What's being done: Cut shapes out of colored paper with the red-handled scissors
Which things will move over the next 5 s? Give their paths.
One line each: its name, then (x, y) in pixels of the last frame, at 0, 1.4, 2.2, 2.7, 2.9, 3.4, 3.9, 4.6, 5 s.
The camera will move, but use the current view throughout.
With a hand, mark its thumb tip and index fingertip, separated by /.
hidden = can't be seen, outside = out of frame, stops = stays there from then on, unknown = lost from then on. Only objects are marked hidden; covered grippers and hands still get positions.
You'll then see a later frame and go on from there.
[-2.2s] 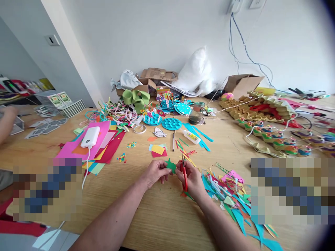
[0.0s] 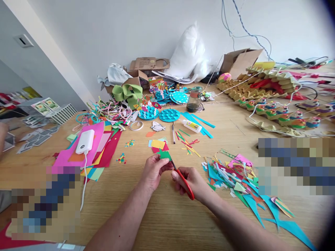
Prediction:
right hand: (168, 175)/(177, 183) (170, 172)/(177, 182) (170, 173)/(178, 181) (170, 173)/(178, 182) (170, 173)/(178, 182) (171, 172)/(179, 181) (171, 171)/(177, 180) (171, 178)/(178, 191) (169, 179)/(179, 189)

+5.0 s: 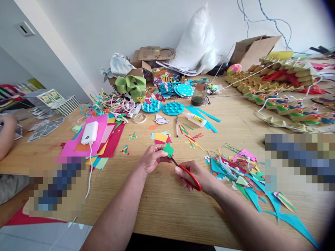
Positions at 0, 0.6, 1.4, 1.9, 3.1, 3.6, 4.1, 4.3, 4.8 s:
red-handled scissors: (186, 174) (186, 173) (185, 173) (185, 173) (185, 174) (189, 164) (195, 159) stops
green paper cutout: (169, 150) (170, 150) (171, 150) (171, 150) (171, 151) (167, 144) (176, 150) (181, 157) (176, 154)
left hand: (169, 154)/(171, 152) (170, 152)/(166, 153) (172, 152)/(167, 152) (172, 152)/(167, 152) (171, 152)/(167, 153) (166, 146)/(164, 147) (175, 152)/(172, 153) (180, 158)/(178, 159) (174, 154)/(172, 153)
right hand: (171, 170)/(181, 180) (171, 172)/(181, 179) (172, 168)/(181, 180) (172, 168)/(180, 179) (171, 172)/(181, 179) (174, 164)/(182, 168) (181, 157)/(184, 157) stops

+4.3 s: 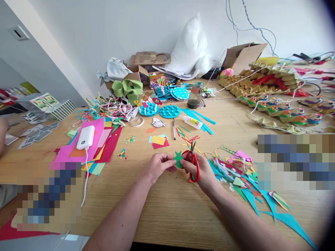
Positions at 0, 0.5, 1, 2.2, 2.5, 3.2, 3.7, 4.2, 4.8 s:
green paper cutout: (178, 160) (174, 157) (148, 133) hidden hidden (150, 131) stops
small yellow paper square: (159, 140) (159, 140) (159, 140) (159, 140) (159, 140) (159, 140) (156, 144) (163, 144) (179, 152)
left hand: (178, 161)/(176, 162) (171, 157)/(170, 156) (144, 134)/(148, 131) (158, 143)/(163, 137) (158, 143)/(163, 137) (156, 143)/(159, 138) (152, 144)/(156, 138) (161, 144)/(159, 141) (181, 158)/(180, 153)
right hand: (179, 161)/(182, 158) (178, 160)/(182, 160) (179, 158)/(183, 161) (176, 161)/(180, 163) (176, 161)/(180, 162) (175, 163)/(179, 164) (174, 164)/(179, 165) (177, 160)/(181, 161) (184, 154)/(188, 155)

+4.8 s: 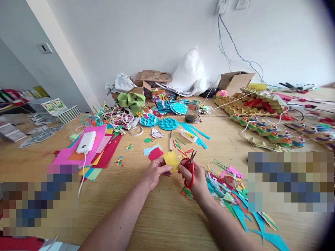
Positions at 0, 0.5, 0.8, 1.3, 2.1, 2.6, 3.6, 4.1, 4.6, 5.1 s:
red-handled scissors: (189, 169) (179, 178) stops
small yellow paper square: (171, 161) (164, 158) stops
left hand: (174, 168)/(174, 164) (172, 163)/(171, 163) (168, 159)/(169, 160) (169, 158)/(171, 159) (169, 158)/(173, 160) (170, 162)/(169, 163) stops
right hand: (177, 165)/(181, 166) (169, 170)/(172, 179) (167, 172)/(172, 181) stops

